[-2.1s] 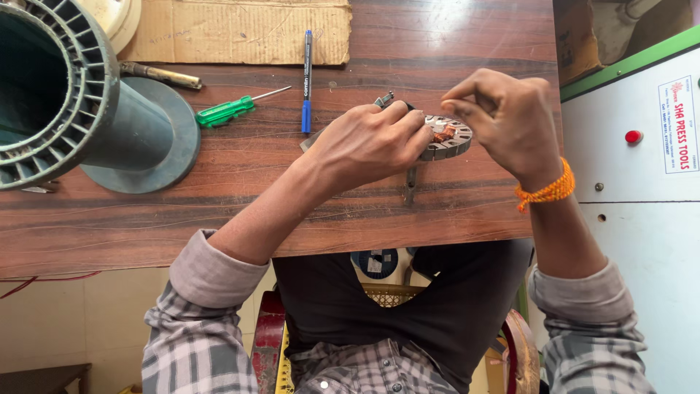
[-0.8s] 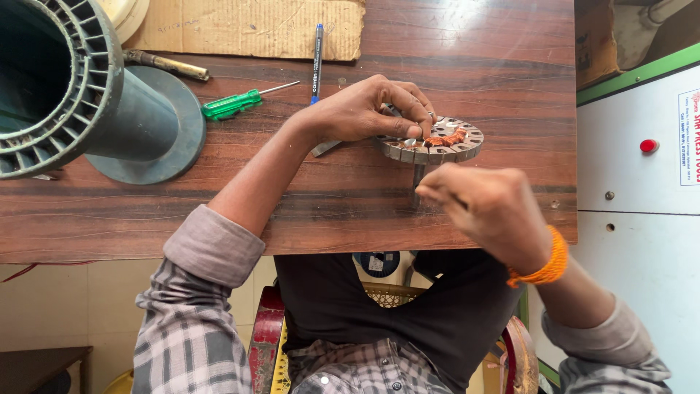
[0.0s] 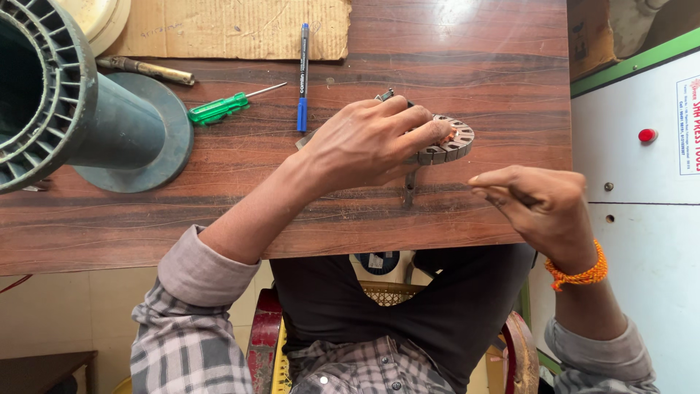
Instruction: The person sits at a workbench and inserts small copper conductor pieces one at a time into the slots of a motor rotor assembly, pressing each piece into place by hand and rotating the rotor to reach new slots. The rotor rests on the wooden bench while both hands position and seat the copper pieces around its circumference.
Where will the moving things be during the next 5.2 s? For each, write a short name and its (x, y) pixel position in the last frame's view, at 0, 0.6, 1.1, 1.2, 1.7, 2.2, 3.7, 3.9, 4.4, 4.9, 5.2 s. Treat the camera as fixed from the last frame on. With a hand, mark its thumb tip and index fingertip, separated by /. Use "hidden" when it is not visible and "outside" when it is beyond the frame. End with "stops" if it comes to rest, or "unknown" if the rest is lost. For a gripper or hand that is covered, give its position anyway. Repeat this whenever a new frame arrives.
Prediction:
slotted metal rotor with shaft and copper coils: (443, 139) (443, 138) (443, 139) (443, 137) (419, 139) (414, 145) (442, 140) (443, 138) (439, 142) (444, 137) (437, 138)
thin copper wire: hidden hidden hidden hidden hidden (425, 123) hidden hidden hidden (437, 107) (438, 106)
left hand: (422, 159)/(448, 122) (421, 145)/(437, 124) (419, 144)/(441, 125) (416, 142)/(435, 128) (424, 102)/(399, 45) (409, 144)/(414, 135) (421, 167)/(448, 129) (419, 166)/(443, 125) (417, 151)/(427, 120) (438, 156)/(417, 139) (404, 139)/(407, 130)
right hand: (481, 185)/(476, 175) (470, 146)/(477, 141) (459, 125)/(463, 122) (455, 105)/(457, 103) (427, 93)/(433, 90) (432, 120)/(442, 114) (476, 169)/(483, 167) (462, 157)/(468, 150) (440, 112)/(448, 110) (442, 94)/(451, 92) (443, 89)/(452, 87)

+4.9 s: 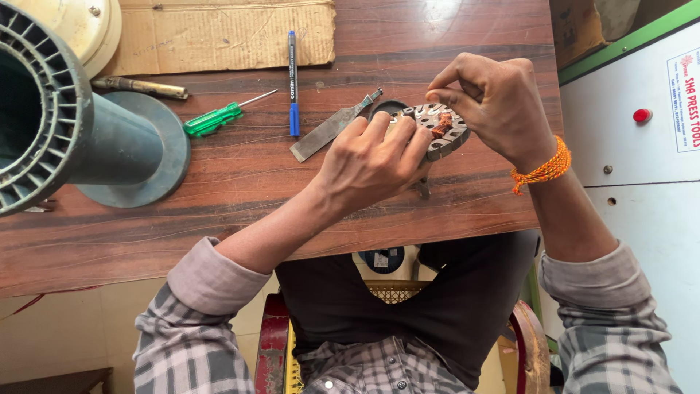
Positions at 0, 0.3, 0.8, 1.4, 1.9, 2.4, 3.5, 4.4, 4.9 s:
slotted metal rotor with shaft and copper coils: (435, 131) (429, 133) (416, 134) (407, 138) (421, 134) (409, 129) stops
thin copper wire: (427, 103) (427, 102) (418, 120) (406, 147) (406, 155) hidden hidden hidden hidden
left hand: (431, 150)/(409, 135) (396, 137)/(398, 128) (419, 116)/(402, 69) (403, 137)/(412, 130) (416, 132)/(422, 126) (393, 170)/(420, 120) (386, 162)/(407, 123) (383, 148)/(405, 118) (369, 147)/(402, 125)
right hand: (430, 90)/(439, 87) (431, 84)/(440, 82) (421, 76)/(426, 76) (415, 153)/(416, 140) (407, 174)/(411, 172) (398, 182)/(409, 186) (419, 173)/(427, 180) (424, 167)/(428, 173) (428, 170)/(430, 175)

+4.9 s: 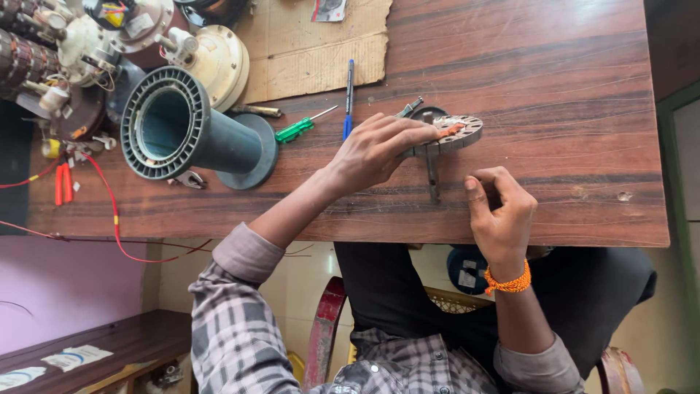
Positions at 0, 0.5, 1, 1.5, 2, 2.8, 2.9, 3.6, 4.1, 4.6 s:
slotted metal rotor with shaft and copper coils: (446, 134) (443, 142) (453, 145) (453, 144) (451, 141) (443, 143) (436, 143) (439, 142) (436, 142) (445, 143)
left hand: (413, 151)/(437, 130) (424, 185)/(431, 139) (433, 167)/(441, 140) (431, 158)/(442, 138) (438, 159)/(444, 133) (447, 135)/(452, 129) (428, 144)/(433, 139) (432, 144)/(442, 137) (430, 144)/(439, 138) (437, 177)/(447, 136)
right hand: (466, 173)/(472, 178) (461, 177)/(471, 175) (458, 179)/(458, 173) (475, 188)/(480, 184) (461, 131)/(457, 126) (463, 72)/(465, 68) (456, 99)/(458, 93) (446, 177)/(448, 173) (432, 181)/(430, 175) (473, 207)/(471, 202)

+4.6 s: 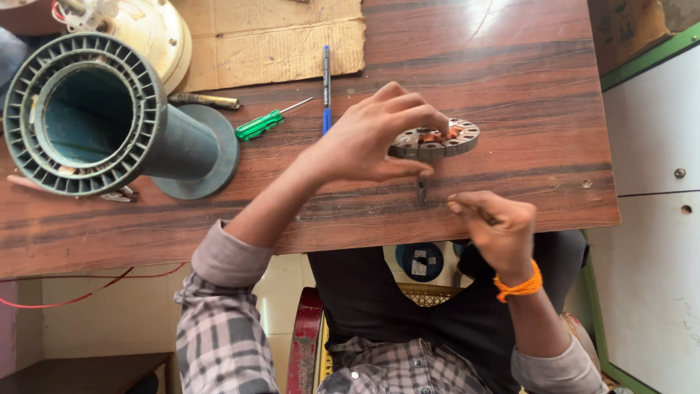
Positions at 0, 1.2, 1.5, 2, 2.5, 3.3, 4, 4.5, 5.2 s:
slotted metal rotor with shaft and copper coils: (437, 139) (429, 138) (438, 143) (440, 138) (440, 138) (454, 138) (449, 139) stops
thin copper wire: hidden (428, 90) (428, 110) (428, 150) hidden hidden hidden hidden hidden
left hand: (430, 174)/(438, 132) (411, 108)/(413, 86) (444, 130)/(444, 128) (431, 142)/(445, 132) (437, 151)/(445, 128) (438, 162)/(447, 129) (427, 160)/(442, 129) (436, 167)/(440, 131) (442, 166)/(437, 135)
right hand: (456, 201)/(453, 197) (434, 67)/(429, 68) (435, 64)/(431, 68) (429, 160)/(432, 154) (435, 198)/(425, 192) (473, 139)/(472, 129) (467, 137)/(466, 127) (460, 137)/(462, 127) (458, 116)/(461, 109)

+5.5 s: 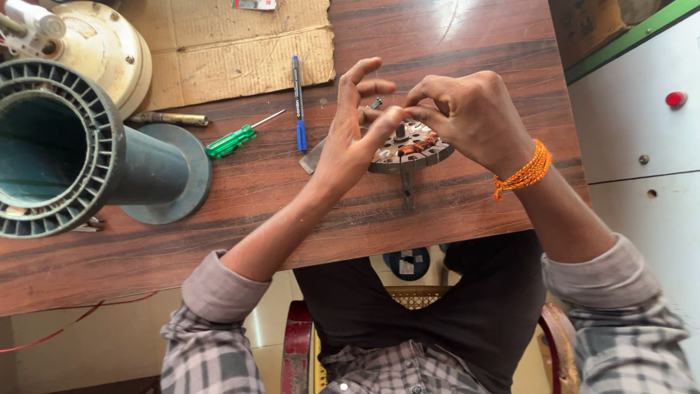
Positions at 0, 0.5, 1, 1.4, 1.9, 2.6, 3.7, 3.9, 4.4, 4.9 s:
slotted metal rotor with shaft and copper coils: (409, 148) (403, 152) (416, 145) (416, 146) (433, 142) (420, 151) (419, 145) (420, 145) (432, 146) (429, 144)
left hand: (399, 117)/(376, 61) (407, 152)/(411, 143) (410, 150)/(418, 139) (404, 162)/(417, 127) (426, 171)/(423, 131) (418, 186)/(411, 140) (401, 140)/(415, 142) (409, 142)/(418, 140) (415, 180)/(436, 135) (414, 171)/(415, 125)
right hand: (404, 112)/(411, 100) (418, 137)/(425, 129) (410, 174)/(420, 169) (420, 191)/(421, 186) (465, 166)/(469, 161) (429, 124)/(433, 118) (421, 177)/(421, 166) (406, 210)/(401, 207) (461, 194)/(454, 190) (441, 155)/(438, 145)

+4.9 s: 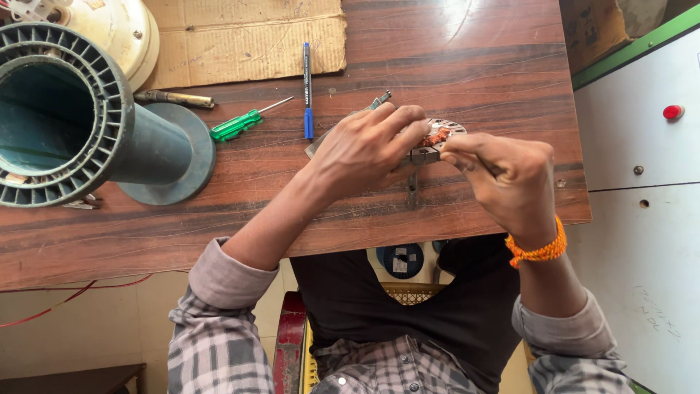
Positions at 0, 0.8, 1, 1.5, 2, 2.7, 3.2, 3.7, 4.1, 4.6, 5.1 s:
slotted metal rotor with shaft and copper coils: (435, 140) (430, 142) (431, 142) (417, 142) (417, 146) (426, 141) (442, 140) (440, 139) (436, 143) (433, 143) (420, 142)
left hand: (419, 166)/(423, 120) (411, 158)/(412, 124) (423, 168)/(409, 131) (415, 131)/(402, 119) (427, 128)/(429, 125) (418, 145)/(427, 134) (428, 168)/(439, 126) (425, 169)/(423, 126) (427, 167)/(426, 125) (427, 171)/(420, 132) (428, 117)/(410, 104)
right hand: (448, 151)/(446, 140) (429, 116)/(425, 111) (430, 113)/(423, 105) (423, 101)/(420, 96) (412, 101)/(425, 96) (417, 197)/(418, 193) (472, 166)/(470, 160) (454, 150)/(461, 141) (443, 132)/(447, 124) (445, 124)/(449, 116) (420, 102)/(432, 96)

